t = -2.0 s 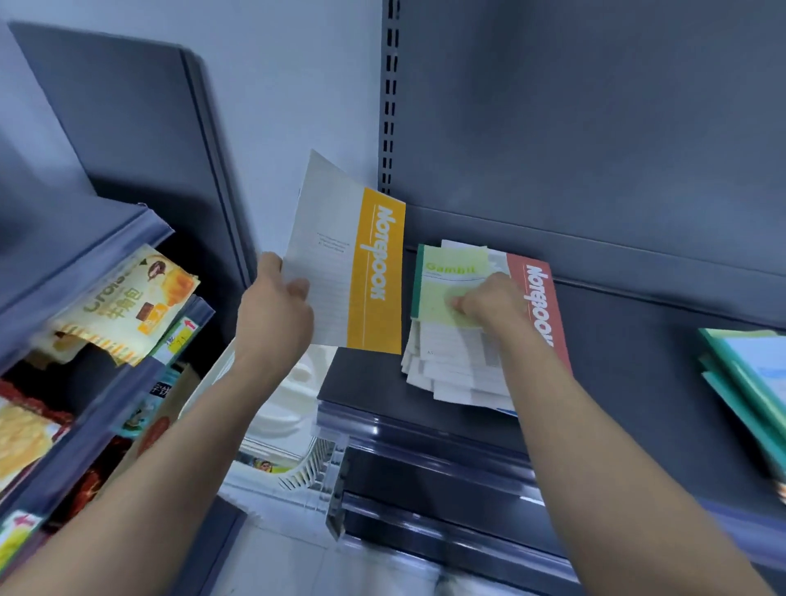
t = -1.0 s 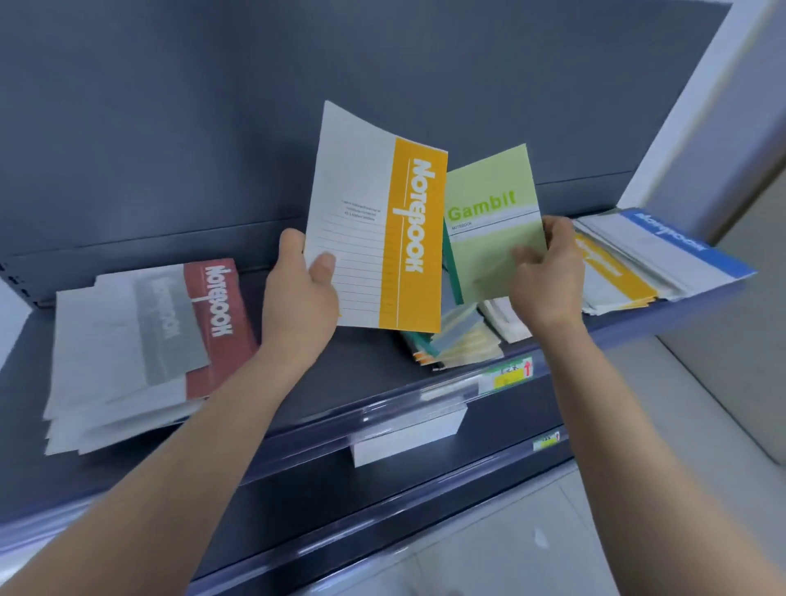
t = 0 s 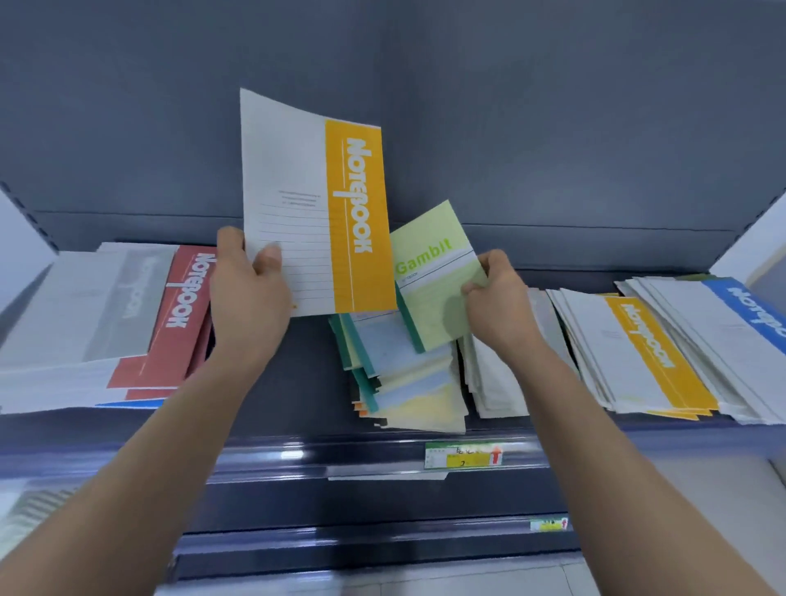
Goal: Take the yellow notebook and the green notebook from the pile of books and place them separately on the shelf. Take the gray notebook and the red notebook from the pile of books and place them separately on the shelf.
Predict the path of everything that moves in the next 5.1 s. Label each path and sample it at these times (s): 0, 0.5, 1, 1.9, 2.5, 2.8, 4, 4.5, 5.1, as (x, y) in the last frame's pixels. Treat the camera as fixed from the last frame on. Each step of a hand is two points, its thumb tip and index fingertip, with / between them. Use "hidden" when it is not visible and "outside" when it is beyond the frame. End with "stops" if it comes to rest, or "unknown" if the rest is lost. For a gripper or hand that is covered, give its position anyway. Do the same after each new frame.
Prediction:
yellow and white notebook: (317, 211) (300, 221) (579, 264) (634, 348) stops
green Gambit notebook: (437, 275) (393, 323) stops
gray notebook: (86, 307) (86, 307) (86, 307) (86, 307) (86, 307) (86, 307) (86, 307) (37, 291) outside
red and white notebook: (147, 332) (147, 332) (147, 332) (147, 332) (147, 332) (147, 332) (147, 332) (125, 324) (129, 302)
left hand: (267, 238)/(260, 248) (251, 245)/(247, 254) (527, 267)/(522, 270) (630, 313)/(606, 305) (318, 319)/(295, 318) outside (73, 333)/(13, 326) outside outside
right hand: (477, 283)/(472, 269) (431, 317)/(446, 318) (702, 273)/(713, 258) (738, 268)/(724, 247) (416, 288)/(410, 228) (121, 350)/(149, 290) (112, 267)/(138, 248) (142, 307)/(169, 306) (173, 277)/(190, 262)

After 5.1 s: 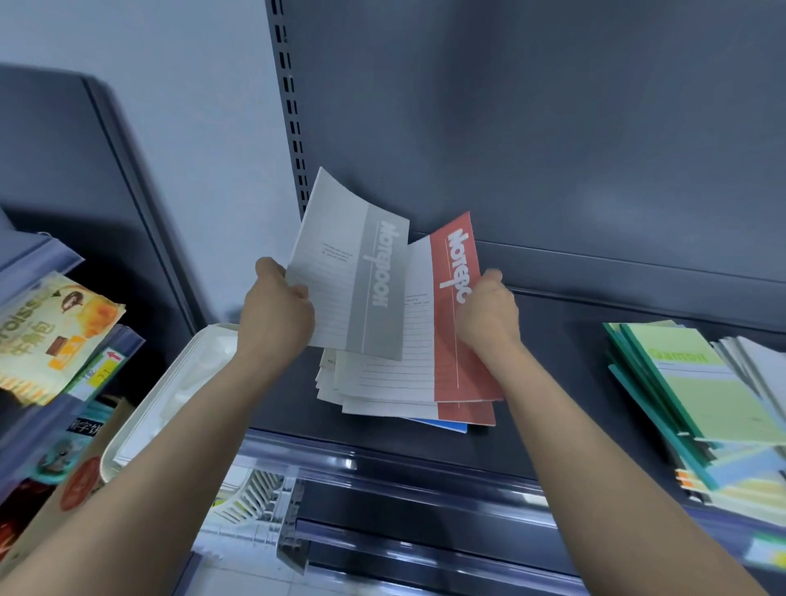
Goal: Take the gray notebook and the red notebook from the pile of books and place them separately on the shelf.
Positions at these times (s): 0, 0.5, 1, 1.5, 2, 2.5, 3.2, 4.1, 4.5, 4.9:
gray notebook: (350, 270) (463, 246) (672, 287) outside outside outside outside outside outside outside
red and white notebook: (424, 320) (551, 310) outside outside outside outside outside outside stops
left hand: (289, 288)/(288, 278) (394, 265)/(401, 274) (600, 303)/(591, 297) outside outside outside outside outside outside outside
right hand: (469, 302)/(481, 289) (618, 298)/(633, 277) outside outside outside outside outside outside outside outside

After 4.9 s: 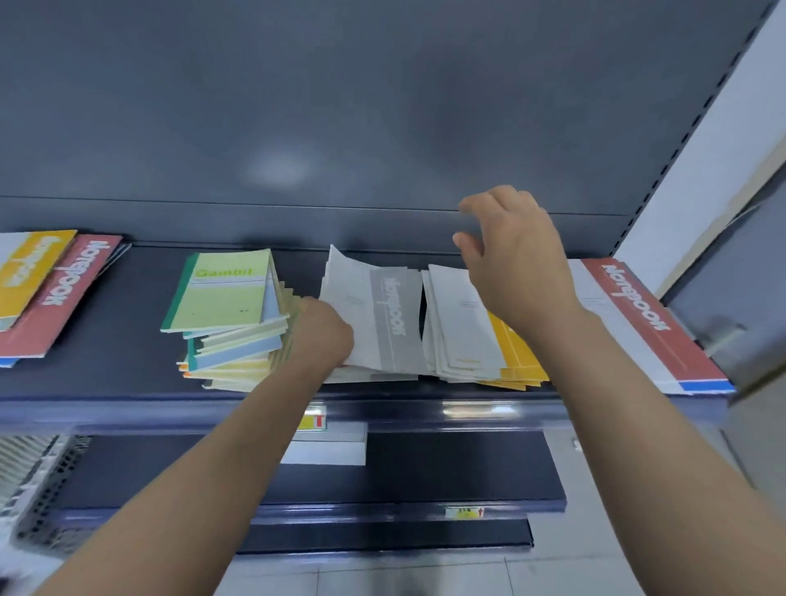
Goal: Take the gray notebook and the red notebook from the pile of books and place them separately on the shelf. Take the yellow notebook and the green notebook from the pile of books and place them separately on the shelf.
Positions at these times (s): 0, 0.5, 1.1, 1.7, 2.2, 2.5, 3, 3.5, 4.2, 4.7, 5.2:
yellow and white notebook: (18, 273) (18, 273) (18, 273) (18, 273) (18, 273) (18, 273) outside outside outside (63, 217) (79, 235)
green Gambit notebook: hidden hidden hidden hidden outside outside outside outside outside (168, 246) (218, 285)
left hand: (330, 323)/(312, 310) (332, 324)/(322, 308) (27, 252)/(0, 250) outside outside outside outside outside outside outside (27, 244)/(21, 240)
right hand: (464, 230)/(467, 212) (415, 208)/(417, 191) (124, 209)/(126, 177) outside outside outside outside outside/(34, 276) (26, 238)/(31, 224) (193, 247)/(211, 234) (243, 272)/(269, 263)

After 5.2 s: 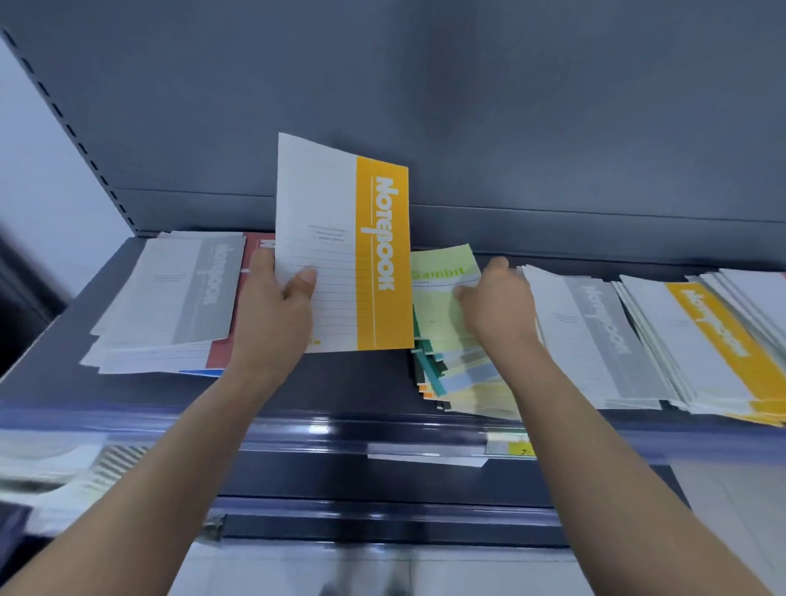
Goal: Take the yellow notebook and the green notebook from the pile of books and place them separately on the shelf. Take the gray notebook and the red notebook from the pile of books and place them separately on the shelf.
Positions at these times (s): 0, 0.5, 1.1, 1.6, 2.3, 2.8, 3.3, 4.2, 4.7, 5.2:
yellow and white notebook: (344, 249) (457, 239) (681, 285) (710, 344) (712, 356) stops
gray notebook: (172, 291) (172, 291) (172, 291) (172, 291) (172, 291) (172, 291) (172, 291) (172, 291) (82, 268) outside
red and white notebook: (227, 320) (227, 320) (227, 320) (227, 320) (227, 320) (227, 320) (227, 320) (227, 320) (227, 320) (205, 305)
left hand: (305, 261)/(299, 256) (412, 250)/(406, 252) (654, 278)/(636, 281) (688, 347)/(689, 346) (759, 295)/(736, 276) (496, 379)/(460, 359) (120, 429)/(84, 410) (168, 305)/(117, 294) (55, 280)/(50, 275) outside
right hand: (466, 285)/(489, 276) (568, 262)/(571, 245) outside outside outside (572, 327)/(550, 276) (209, 363)/(198, 315) (198, 231)/(206, 221) (194, 270)/(219, 263) (174, 291)/(258, 264)

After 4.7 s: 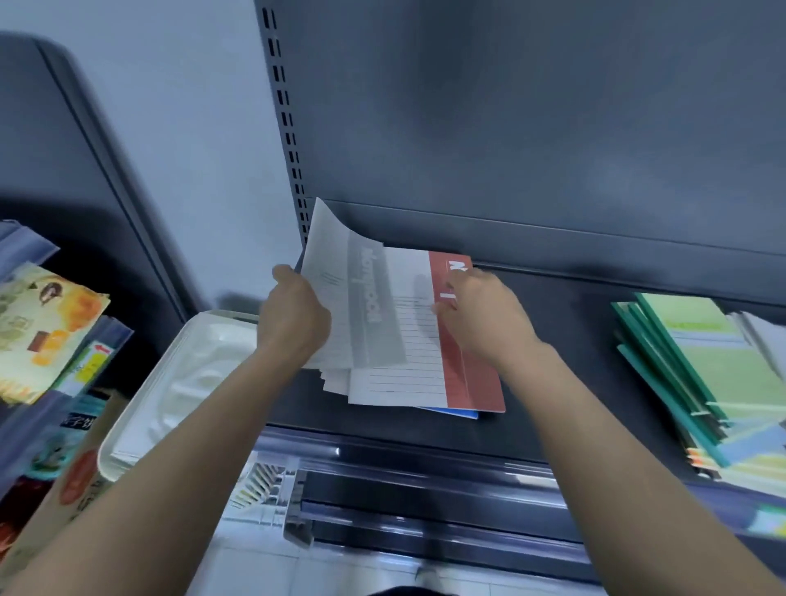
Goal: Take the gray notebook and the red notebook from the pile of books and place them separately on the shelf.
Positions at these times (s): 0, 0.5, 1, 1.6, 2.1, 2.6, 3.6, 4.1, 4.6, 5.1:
gray notebook: (350, 295) (287, 296) (328, 277) (556, 312) outside outside outside outside outside outside
red and white notebook: (420, 329) (416, 330) (420, 316) (661, 391) outside outside outside outside outside outside
left hand: (297, 300)/(296, 295) (231, 299)/(223, 286) (265, 285)/(259, 268) (493, 299)/(490, 301) outside outside outside outside outside outside
right hand: (437, 300)/(451, 293) (390, 315)/(458, 290) (473, 293)/(486, 275) (752, 381)/(768, 351) outside outside outside outside outside outside

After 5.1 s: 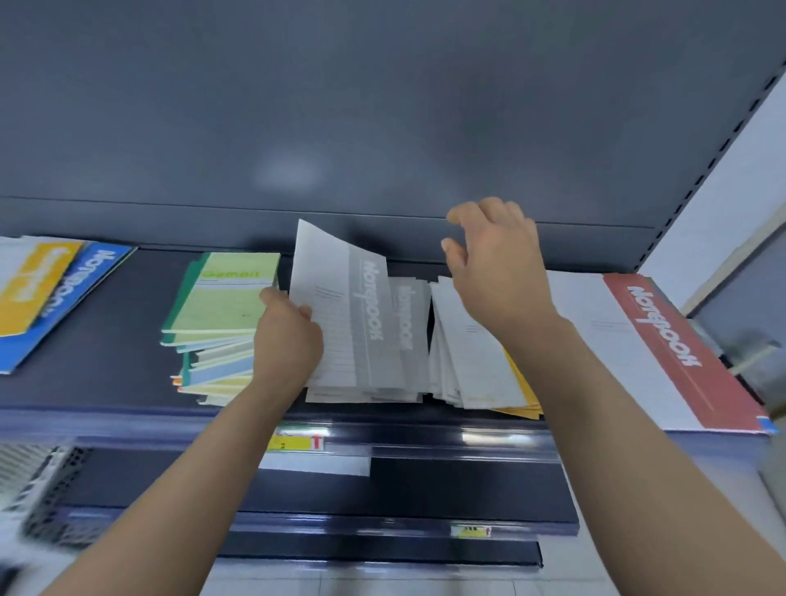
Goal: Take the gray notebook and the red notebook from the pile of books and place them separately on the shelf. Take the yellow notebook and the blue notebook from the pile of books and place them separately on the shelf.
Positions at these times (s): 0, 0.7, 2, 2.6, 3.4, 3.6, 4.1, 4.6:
gray notebook: (344, 313) (374, 332) stops
yellow and white notebook: (22, 283) (22, 283) (22, 283) (22, 283) outside outside outside outside
left hand: (300, 314)/(291, 304) (336, 320)/(328, 306) outside outside outside outside outside outside
right hand: (453, 236)/(457, 221) (389, 259)/(395, 239) outside outside outside/(16, 281) outside/(30, 280) (2, 266)/(29, 259) (20, 275)/(45, 241)

